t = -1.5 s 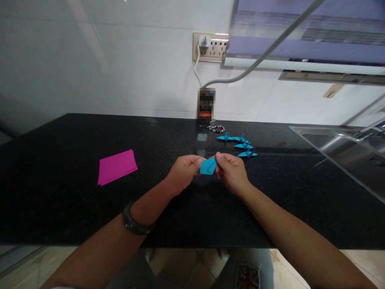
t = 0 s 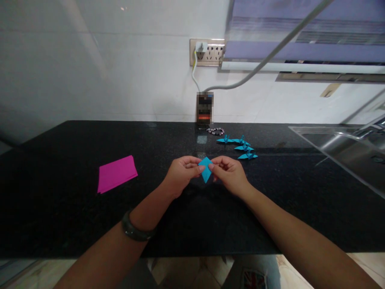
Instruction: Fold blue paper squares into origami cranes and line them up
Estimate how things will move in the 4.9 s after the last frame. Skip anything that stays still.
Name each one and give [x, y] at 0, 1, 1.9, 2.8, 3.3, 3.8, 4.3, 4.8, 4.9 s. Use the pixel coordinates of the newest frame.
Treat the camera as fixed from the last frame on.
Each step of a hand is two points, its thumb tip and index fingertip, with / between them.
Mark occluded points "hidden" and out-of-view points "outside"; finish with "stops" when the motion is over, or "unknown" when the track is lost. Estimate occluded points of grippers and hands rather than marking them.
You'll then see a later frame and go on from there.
left hand: [206, 168]/[203, 163] [208, 169]/[204, 163] [209, 172]/[205, 165] [206, 169]/[203, 166] [208, 166]/[205, 168] [208, 169]/[207, 168] [208, 169]/[208, 171] stops
right hand: [209, 166]/[209, 166] [208, 169]/[209, 165] [209, 169]/[210, 167] [212, 168]/[211, 166] [214, 168]/[209, 164] [210, 168]/[208, 170] [210, 170]/[210, 173] stops

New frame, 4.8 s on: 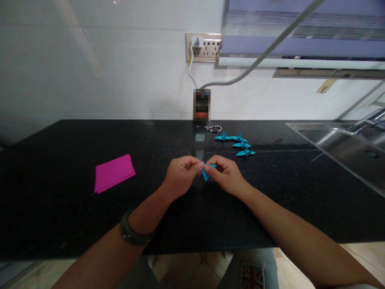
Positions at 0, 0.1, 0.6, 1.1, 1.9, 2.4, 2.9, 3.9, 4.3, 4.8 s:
left hand: [204, 165]/[203, 168] [204, 166]/[205, 169] [202, 162]/[201, 165] [206, 166]/[204, 172] [205, 164]/[207, 167] [204, 165]/[202, 161] [205, 166]/[202, 160] [204, 163]/[206, 167] stops
right hand: [206, 167]/[207, 171] [206, 168]/[207, 172] [208, 164]/[207, 170] [209, 163]/[212, 171] [209, 165]/[211, 165] [207, 165]/[209, 162] [208, 166]/[207, 162] [211, 166]/[207, 166] [207, 168]/[204, 163] [208, 166]/[206, 166]

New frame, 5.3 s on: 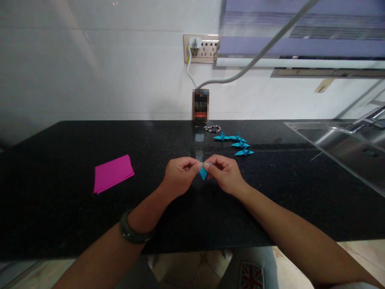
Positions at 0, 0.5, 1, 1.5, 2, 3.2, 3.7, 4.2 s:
partly folded blue origami paper: [203, 171] [204, 169] [202, 170] [193, 164] [194, 156] [195, 156] [196, 154] [196, 153]
left hand: [202, 165]/[203, 169] [201, 164]/[201, 167] [201, 165]/[201, 169] [192, 155]/[191, 163] [197, 162]/[196, 159] [196, 158]/[194, 156] stops
right hand: [205, 165]/[204, 167] [203, 168]/[205, 170] [206, 163]/[205, 175] [194, 161]/[192, 154] [199, 159]/[199, 156] [199, 158]/[198, 160] stops

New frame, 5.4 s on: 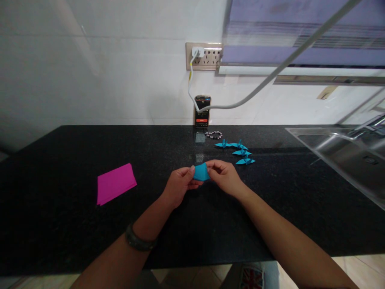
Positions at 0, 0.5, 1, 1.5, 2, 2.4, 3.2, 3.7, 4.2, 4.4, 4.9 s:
partly folded blue origami paper: [201, 172] [205, 172] [207, 175] [206, 178] [206, 181] [205, 180] [199, 168] [203, 172] stops
left hand: [195, 167]/[200, 174] [203, 177]/[204, 175] [205, 178]/[207, 178] [201, 178]/[205, 181] [201, 179]/[205, 184] [203, 178]/[205, 180] [202, 175]/[200, 173] [203, 175]/[201, 172] [196, 168]/[201, 172] [198, 170]/[202, 172] [196, 168]/[202, 174]
right hand: [207, 170]/[203, 168] [209, 168]/[205, 165] [205, 175]/[202, 169] [206, 173]/[200, 171] [206, 176]/[201, 176] [205, 175]/[200, 174] [204, 178]/[199, 174] [204, 173]/[208, 160] [203, 173]/[204, 164] [203, 173]/[202, 168] [204, 171]/[202, 168]

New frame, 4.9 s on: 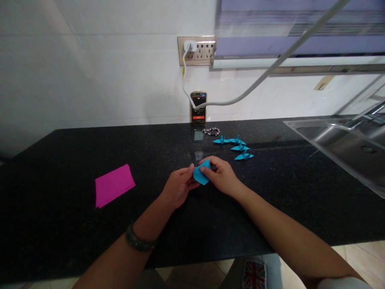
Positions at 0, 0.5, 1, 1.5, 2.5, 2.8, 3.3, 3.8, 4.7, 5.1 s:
partly folded blue origami paper: [202, 173] [201, 174] [200, 174] [201, 177] [200, 178] [199, 174] [193, 164] [191, 170] [194, 173] [194, 172]
left hand: [194, 166]/[200, 172] [194, 165]/[200, 171] [193, 166]/[197, 173] [195, 167]/[200, 171] [199, 172]/[200, 172] [193, 166]/[199, 167] [195, 169]/[196, 162] [194, 167]/[196, 169] [194, 169]/[196, 173] [196, 170]/[198, 174]
right hand: [202, 169]/[200, 165] [198, 183]/[198, 157] [198, 182]/[197, 159] [203, 166]/[201, 166] [202, 167]/[199, 162] [204, 164]/[204, 162] [200, 168]/[205, 167] [199, 170]/[200, 167] [199, 169]/[200, 169] [199, 169]/[200, 170]

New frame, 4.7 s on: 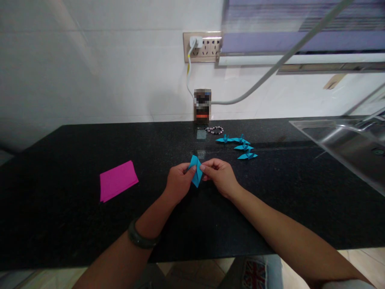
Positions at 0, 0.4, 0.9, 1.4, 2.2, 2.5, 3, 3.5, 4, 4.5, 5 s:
partly folded blue origami paper: [196, 171] [196, 170] [198, 176] [198, 177] [199, 180] [199, 181] [199, 182] [198, 177] stops
left hand: [197, 167]/[199, 171] [199, 168]/[201, 172] [203, 176]/[205, 179] [201, 178]/[204, 181] [203, 181]/[205, 184] [207, 183]/[207, 185] [206, 184]/[207, 185] [205, 177]/[203, 174] [202, 169]/[202, 180] [202, 169]/[202, 181] [204, 176]/[204, 181]
right hand: [201, 167]/[202, 168] [202, 167]/[203, 168] [202, 170]/[199, 168] [203, 172]/[203, 172] [202, 176]/[202, 174] [202, 176]/[203, 174] [201, 175]/[204, 174] [206, 172]/[203, 171] [204, 169]/[202, 170] stops

